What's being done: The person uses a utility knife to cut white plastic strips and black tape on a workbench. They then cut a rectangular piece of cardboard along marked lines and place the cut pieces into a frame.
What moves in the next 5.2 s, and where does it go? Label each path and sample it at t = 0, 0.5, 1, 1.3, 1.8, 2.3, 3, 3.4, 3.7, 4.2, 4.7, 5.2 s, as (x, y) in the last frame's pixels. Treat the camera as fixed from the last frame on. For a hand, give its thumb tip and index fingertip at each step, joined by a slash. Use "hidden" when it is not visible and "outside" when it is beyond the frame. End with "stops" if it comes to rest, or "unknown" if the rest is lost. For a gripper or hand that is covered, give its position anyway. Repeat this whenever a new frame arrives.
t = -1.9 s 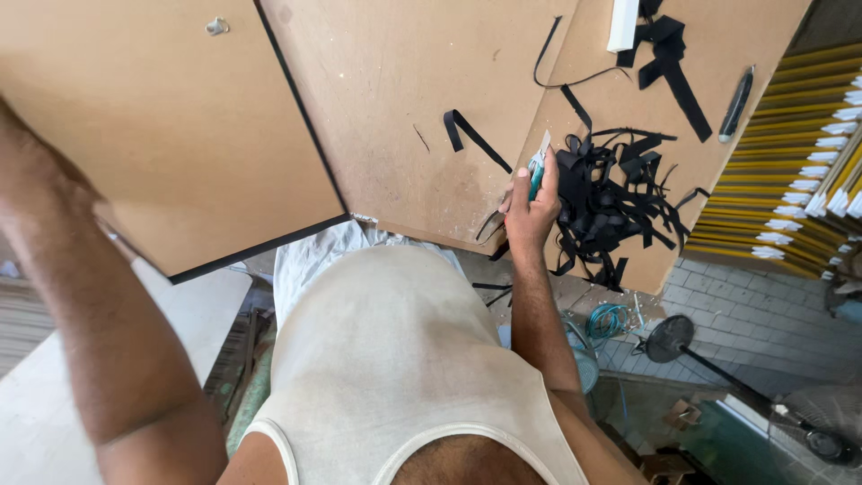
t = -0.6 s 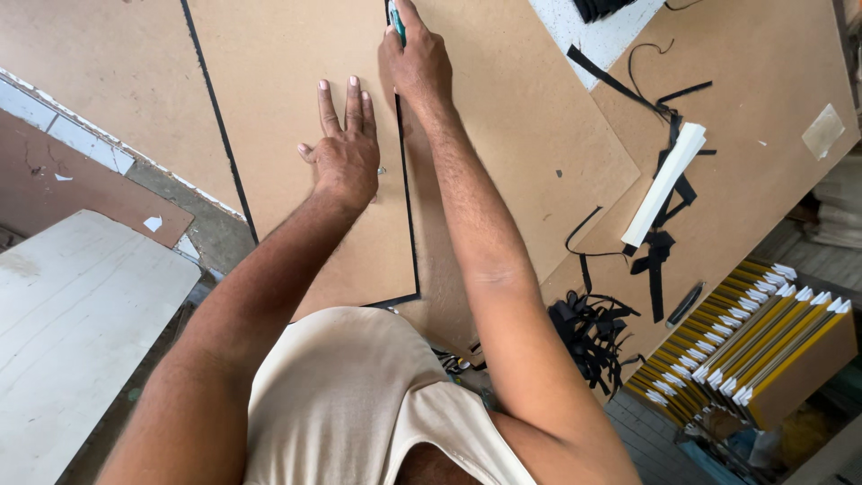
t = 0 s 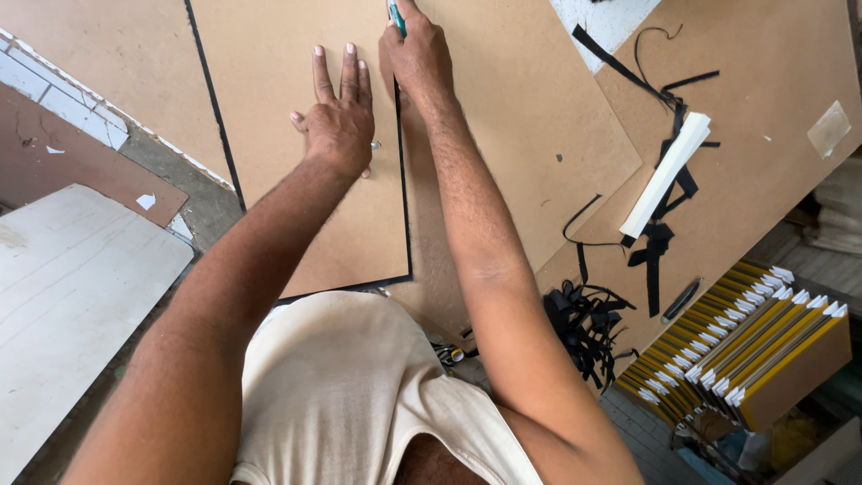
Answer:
teal utility knife: (396, 16) (415, 257) (436, 343) (461, 334) (498, 306) (609, 447) (469, 249) (483, 166) (482, 168) (434, 246) (418, 277) (486, 301)
board panel faced with decorated black fabric: (299, 115) (299, 115) (283, 127) (201, 125) (173, 70) outside (287, 92) (301, 97) (301, 97) (301, 97) (301, 97) (276, 167)
long thin black fabric strip: (403, 168) (403, 168) (403, 168) (403, 168) (398, 242) (492, 294) stops
short black fabric strip: (350, 287) (350, 287) (364, 340) (282, 382) (274, 362) (258, 319) (492, 216) (499, 227) (499, 227) (499, 227) (499, 227) (524, 234)
long black fabric strip with wide end: hidden hidden hidden hidden hidden hidden (193, 138) (138, 110) (138, 110) (138, 110) (138, 110) (359, 255)
left hand: (353, 173)/(358, 63) (367, 190)/(343, 113) (316, 193)/(206, 161) (204, 219)/(183, 208) unknown
right hand: (386, 12)/outside (409, 257)/(413, 224) (430, 344)/(444, 319) (452, 334)/(464, 314) (450, 319)/(476, 281) (609, 416)/(632, 458) (465, 247)/(491, 236) (478, 165)/(502, 144) (475, 165)/(499, 144) (428, 246)/(450, 223) (427, 286)/(448, 273) (474, 294)/(497, 289)

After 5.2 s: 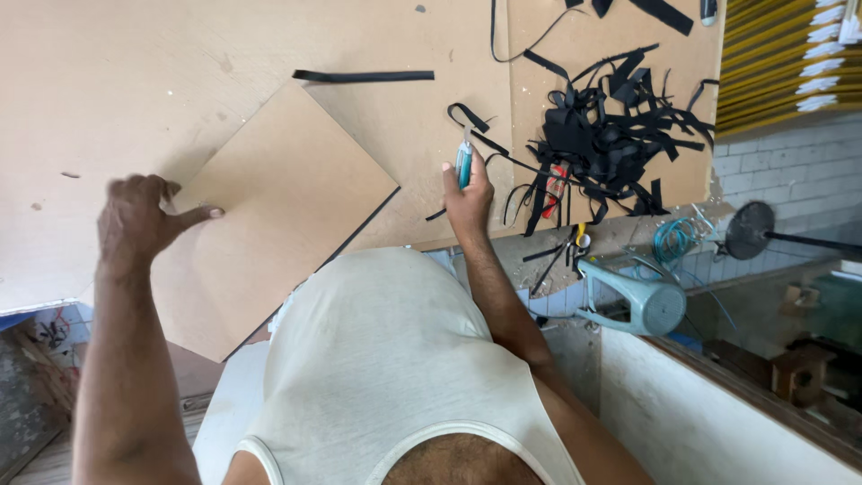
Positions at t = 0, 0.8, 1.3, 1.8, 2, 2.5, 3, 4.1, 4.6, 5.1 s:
teal utility knife: (463, 163) (585, 92) (646, 151) (729, 84) (602, 133) (522, 147) (383, 82) hidden (312, 136) (446, 216)
board panel faced with decorated black fabric: (249, 222) (231, 267) (344, 252) (209, 224) (178, 200) (207, 180) (257, 168) (277, 173) stops
short black fabric strip: (364, 77) (393, 101) (624, 158) (744, 56) hidden hidden hidden hidden hidden hidden
long black fabric strip with wide end: (361, 226) hidden hidden (336, 317) (357, 162) (430, 184) (397, 187) (421, 191) stops
left hand: (217, 214)/(168, 194) (195, 342)/(189, 340) (311, 300)/(288, 282) (244, 331)/(218, 319) (189, 279)/(180, 265) (143, 214)/(174, 220) (243, 148)/(159, 117) (193, 136)/(140, 67) (260, 138)/(184, 110) unknown
right hand: (446, 167)/(464, 145) (557, 97)/(569, 98) (605, 197)/(611, 104) (672, 68)/(748, 56) (553, 148)/(584, 91) (496, 171)/(501, 168) (377, 90)/(375, 72) outside/(114, 10) (307, 140)/(279, 113) (441, 221)/(429, 194)

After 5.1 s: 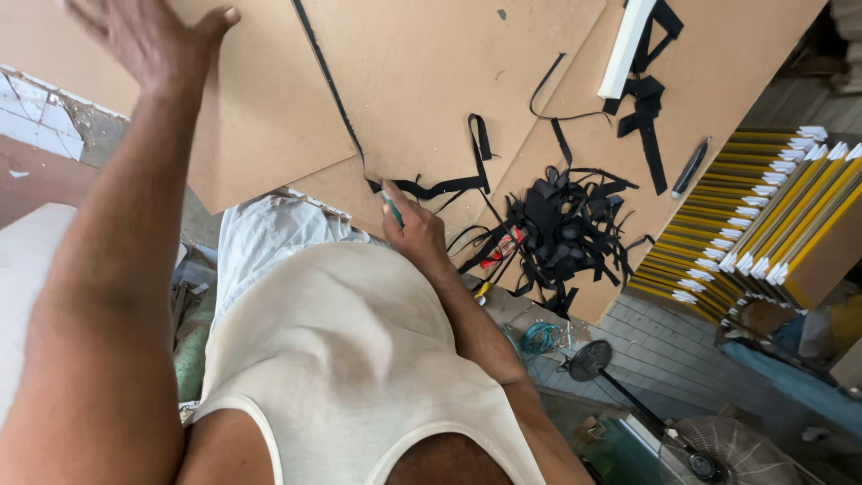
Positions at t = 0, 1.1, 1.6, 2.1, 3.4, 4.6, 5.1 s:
teal utility knife: (393, 210) hidden (428, 367) (409, 361) (392, 9) (344, 171) (477, 254)
board panel faced with decorated black fabric: (236, 61) outside outside outside hidden hidden hidden
board panel faced with decorated black fabric: hidden outside outside outside outside outside (135, 63)
right hand: (385, 212)/(390, 181) (476, 301)/(503, 317) (416, 333)/(426, 347) (398, 349)/(395, 357) outside (358, 169)/(382, 153) (473, 241)/(489, 241)

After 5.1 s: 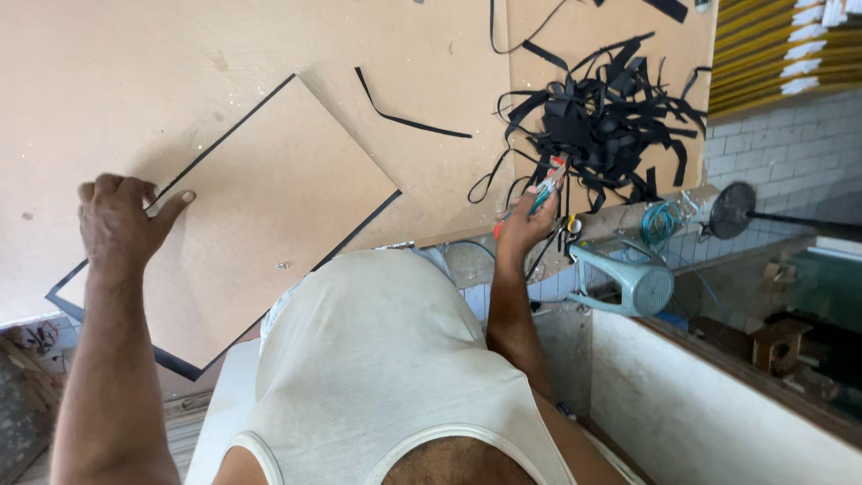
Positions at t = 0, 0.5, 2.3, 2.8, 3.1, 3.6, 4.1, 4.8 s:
teal utility knife: (541, 197) (574, 131) hidden (338, 132) (452, 218) (415, 197) (733, 105) (319, 122)
board panel faced with decorated black fabric: (229, 229) (195, 196) (276, 167) (276, 167) (276, 167) (243, 196) (164, 199) (179, 218)
long thin black fabric strip: (222, 137) (324, 158) (277, 99) (277, 99) (277, 99) (349, 145) (499, 78) hidden
wide black fabric strip: (168, 358) (305, 329) (375, 244) (375, 244) (375, 244) (377, 275) (351, 234) (293, 109)
left hand: (194, 203)/(149, 206) (135, 234)/(131, 234) (239, 152)/(188, 74) (300, 157)/(205, 87) unknown
right hand: (531, 189)/(546, 179) (564, 129)/(573, 106) unknown

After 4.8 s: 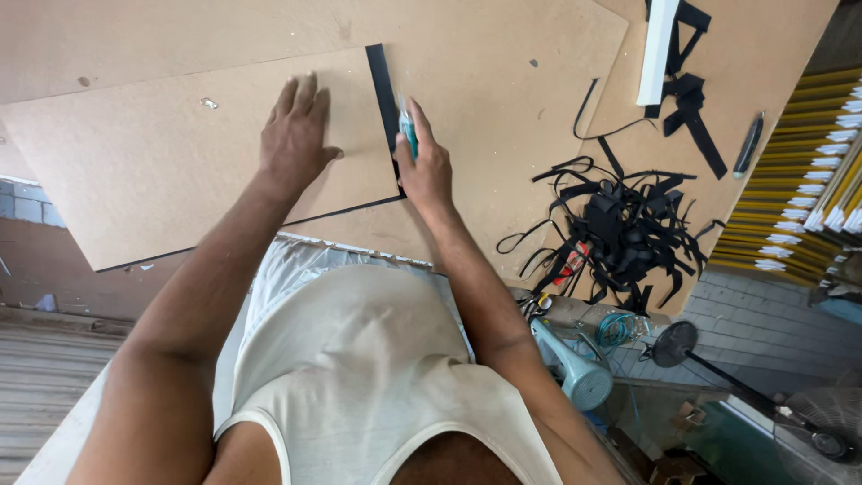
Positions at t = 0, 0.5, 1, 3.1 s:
teal utility knife: (408, 132) (376, 74) (382, 95) (579, 245)
wide black fabric strip: (385, 108) (401, 152) stops
left hand: (338, 160)/(323, 95) (340, 158)/(331, 59) (342, 157)/(334, 63) unknown
right hand: (402, 135)/(413, 100) (366, 75)/(369, 35) (377, 102)/(377, 63) (571, 238)/(581, 236)

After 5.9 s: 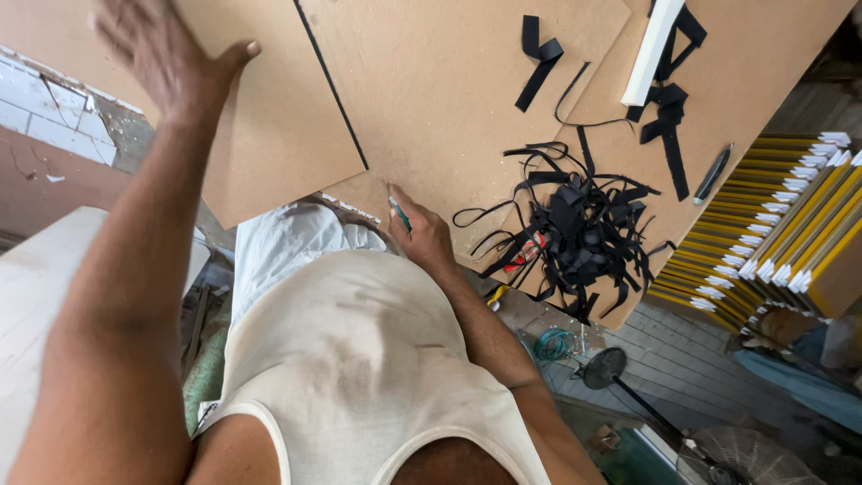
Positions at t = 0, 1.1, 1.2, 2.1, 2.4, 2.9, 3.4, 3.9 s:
teal utility knife: (400, 216) (569, 313) (574, 359) (539, 304) (480, 212) (403, 157) (392, 56) (393, 58)
board panel faced with decorated black fabric: (242, 81) outside outside hidden hidden hidden hidden hidden
left hand: (246, 56)/outside outside outside outside outside outside (313, 79)/outside (312, 81)/(365, 1)
right hand: (392, 215)/(395, 185) (564, 304)/(571, 310) (574, 329)/(583, 339) (369, 140)/(384, 63) (483, 228)/(486, 149) (404, 145)/(421, 134) (384, 59)/(413, 33) (384, 54)/(411, 25)

